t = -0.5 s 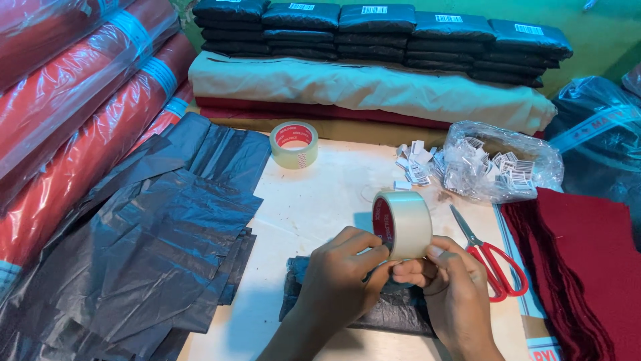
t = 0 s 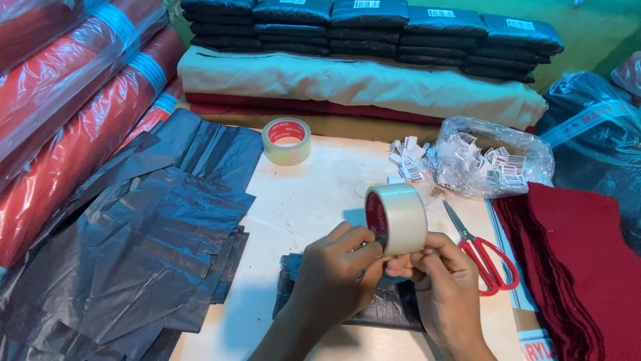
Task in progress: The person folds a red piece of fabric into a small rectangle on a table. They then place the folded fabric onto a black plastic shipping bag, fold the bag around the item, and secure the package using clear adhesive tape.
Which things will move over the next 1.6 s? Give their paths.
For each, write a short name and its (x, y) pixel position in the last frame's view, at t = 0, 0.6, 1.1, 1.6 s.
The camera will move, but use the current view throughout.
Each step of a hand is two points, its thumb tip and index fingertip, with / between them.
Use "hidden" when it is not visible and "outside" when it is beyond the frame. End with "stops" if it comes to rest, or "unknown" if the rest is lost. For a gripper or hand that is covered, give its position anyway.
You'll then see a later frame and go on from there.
roll of clear tape with red core: (396, 219) (393, 222) (394, 219) (370, 214)
left hand: (376, 254)/(373, 265) (389, 256)/(378, 261) (386, 254)/(373, 263) (379, 249)/(382, 240)
right hand: (418, 254)/(409, 241) (421, 250)/(408, 241) (415, 256)/(406, 240) (405, 243)/(407, 228)

